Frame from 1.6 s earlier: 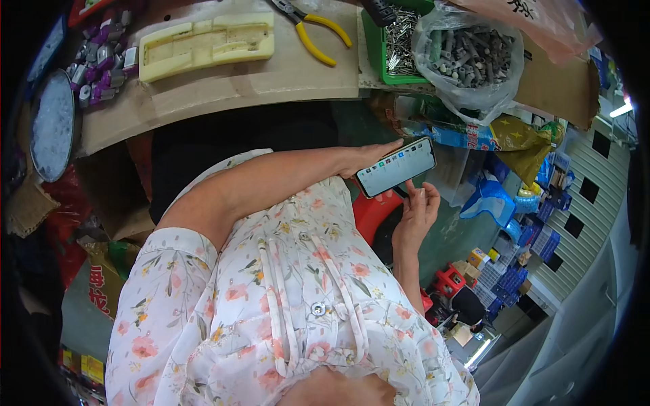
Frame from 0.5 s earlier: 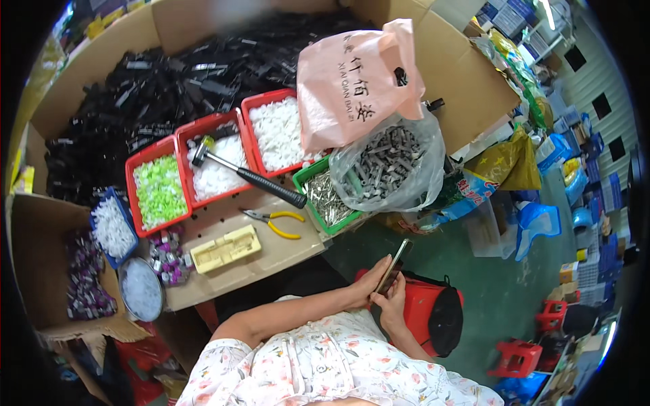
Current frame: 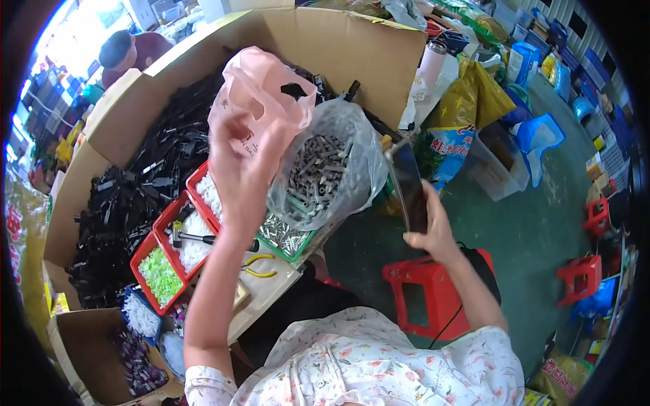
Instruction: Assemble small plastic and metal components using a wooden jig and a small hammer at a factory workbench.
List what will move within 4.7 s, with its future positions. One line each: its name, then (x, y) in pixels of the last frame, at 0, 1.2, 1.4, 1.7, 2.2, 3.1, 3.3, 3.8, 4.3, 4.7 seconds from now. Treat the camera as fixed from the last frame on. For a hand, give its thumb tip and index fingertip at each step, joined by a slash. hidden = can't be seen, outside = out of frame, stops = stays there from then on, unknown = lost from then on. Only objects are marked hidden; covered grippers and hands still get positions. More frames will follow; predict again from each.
pink plastic bag: (262, 107) (240, 126) (228, 122) (211, 91) (437, 89) (455, 67) (445, 65) hidden hidden hidden
left hand: (281, 129)/(247, 114) (211, 64)/(197, 46) (200, 45)/(185, 31) (212, 6)/outside (141, 125)/(133, 81) (162, 192)/(148, 158) (170, 193)/(157, 160) (164, 261)/(148, 227) (201, 322)/(189, 312) (236, 327)/(225, 320)
right hand: (407, 237)/(419, 180) (270, 80)/(285, 48) (233, 134)/(243, 67) (229, 73)/(232, 70) (462, 63)/(459, 57) (474, 21)/(478, 21) (461, 22)/(461, 22) (366, 55)/(364, 48) (433, 31)/(436, 24) (146, 216)/(143, 210)

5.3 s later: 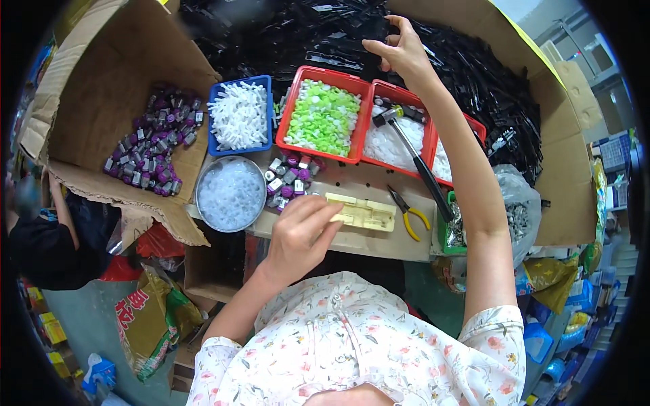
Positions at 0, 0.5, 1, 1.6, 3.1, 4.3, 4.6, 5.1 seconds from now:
long black plastic housing: hidden (368, 130) (356, 202) (349, 208) (355, 210) stops
small silver and purple motor: hidden hidden hidden hidden (346, 195) (336, 205) stops
left hand: (335, 223)/(337, 207) (337, 155)/(338, 138) (330, 197)/(330, 185) (337, 223)/(337, 208) (337, 206)/(337, 188) (322, 212)/(324, 197) (334, 221)/(338, 207) (329, 220)/(333, 205)
right hand: (362, 43)/(384, 20) (362, 128)/(383, 100) (368, 219)/(366, 205) (367, 222)/(365, 211) (346, 207)/(346, 185) (345, 216)/(344, 200) (348, 215)/(344, 197) (432, 234)/(433, 227)

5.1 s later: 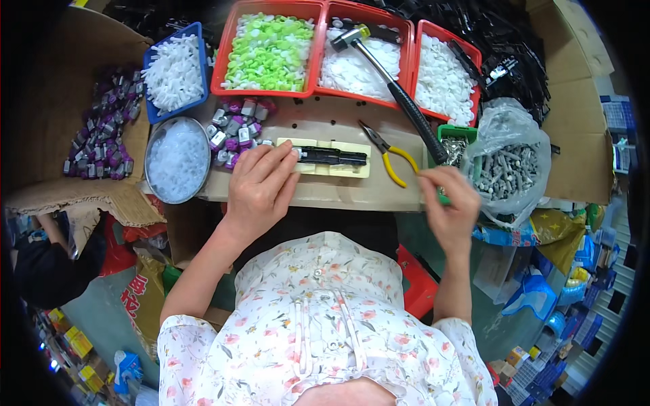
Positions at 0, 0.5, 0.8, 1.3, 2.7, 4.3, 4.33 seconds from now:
small green plastic gear: hidden hidden hidden hidden (328, 98) (315, 144) (315, 145)
thin metal pin: hidden hidden hidden (414, 147) (334, 98) (317, 144) (317, 145)
left hand: (291, 172)/(292, 153) (287, 74)/(285, 68) (293, 75)/(287, 69) (285, 67)/(280, 66) (318, 95)/(320, 95) (316, 161)/(315, 133) (316, 163)/(315, 135)
right hand: (423, 181)/(423, 172) (451, 165)/(454, 161) (461, 168)/(465, 167) (425, 144)/(422, 144) (333, 99)/(342, 97) (322, 145)/(322, 139) (322, 147)/(323, 141)

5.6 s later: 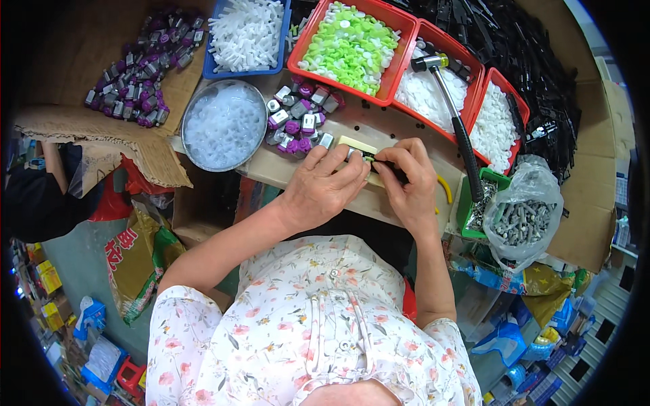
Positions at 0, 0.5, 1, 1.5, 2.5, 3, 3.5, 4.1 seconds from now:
small white plastic gear: hidden hidden hidden (436, 138) (427, 173) (409, 172) (386, 171) (373, 166)
thin metal pin: hidden hidden hidden hidden hidden (411, 169) (389, 173) hidden
left hand: (354, 183)/(364, 164) (417, 111)/(418, 100) (417, 85)/(419, 87) (434, 131)/(434, 131) (423, 165)/(426, 162) (400, 171)/(406, 163) (381, 182)/(389, 156) (351, 180)/(359, 161)
right hand: (382, 166)/(385, 158) (478, 205)/(479, 199) (475, 203)/(477, 201) (488, 201)/(491, 200) (432, 175)/(437, 170) (412, 171)/(409, 168) (391, 177)/(397, 171) (380, 171)/(382, 163)

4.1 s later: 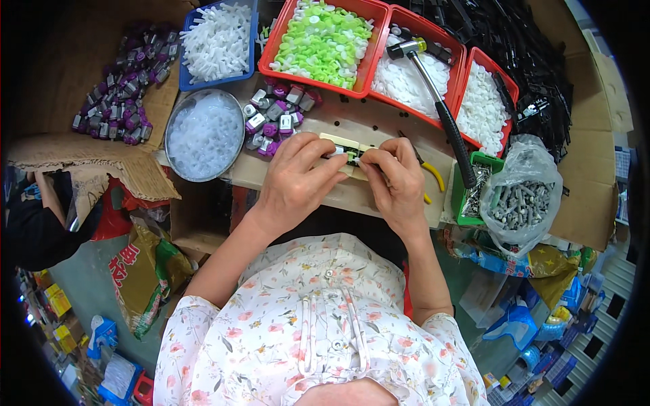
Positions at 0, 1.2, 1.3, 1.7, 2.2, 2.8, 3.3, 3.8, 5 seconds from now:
small white plastic gear: hidden hidden hidden hidden hidden hidden hidden (474, 145) (423, 178)
thin metal pin: hidden hidden hidden hidden hidden hidden hidden (479, 182) (431, 185)
left hand: (336, 176)/(342, 156) (345, 180)/(353, 168) (343, 180)/(352, 168) (345, 178)/(352, 167) (390, 160)/(397, 148) (478, 141)/(491, 142) (476, 136)/(481, 132) (474, 158)/(469, 139) (413, 192)/(420, 173)
right hand: (366, 165)/(367, 156) (372, 161)/(376, 153) (370, 162)/(371, 150) (391, 175)/(388, 166) (477, 201)/(480, 194) (471, 194)/(472, 188) (470, 189)/(473, 183) (482, 191)/(483, 185) (437, 191)/(443, 183)

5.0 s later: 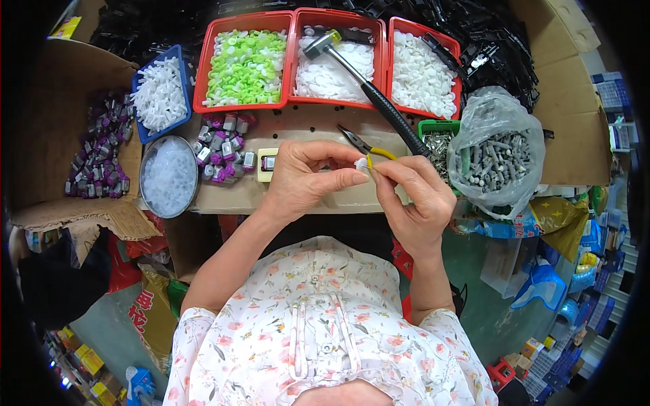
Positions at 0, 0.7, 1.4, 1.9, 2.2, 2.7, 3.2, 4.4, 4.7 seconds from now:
small white plastic gear: (362, 164) (346, 173) (307, 164) (301, 165) (300, 165) hidden hidden (309, 164) (309, 164)
thin metal pin: (370, 168) (353, 175) hidden hidden hidden hidden hidden hidden hidden
gray plastic part: hidden hidden hidden hidden hidden hidden hidden (492, 139) (460, 134)
small white plastic lever: hidden hidden hidden hidden hidden hidden hidden (156, 96) (177, 156)
left hand: (358, 181)/(360, 160) (346, 196)/(349, 162) (297, 190)/(293, 167) (305, 189)/(306, 171) (305, 188)/(306, 172) (303, 184)/(303, 172) (301, 190)/(296, 172) (154, 103)/(151, 100) (175, 160)/(171, 156)
right hand: (380, 173)/(381, 163) (356, 180)/(356, 170) (322, 173)/(318, 163) (323, 173)/(319, 164) (320, 170)/(314, 156) (321, 176)/(319, 170) (477, 151)/(485, 146) (488, 140)/(492, 135) (458, 138)/(460, 127)

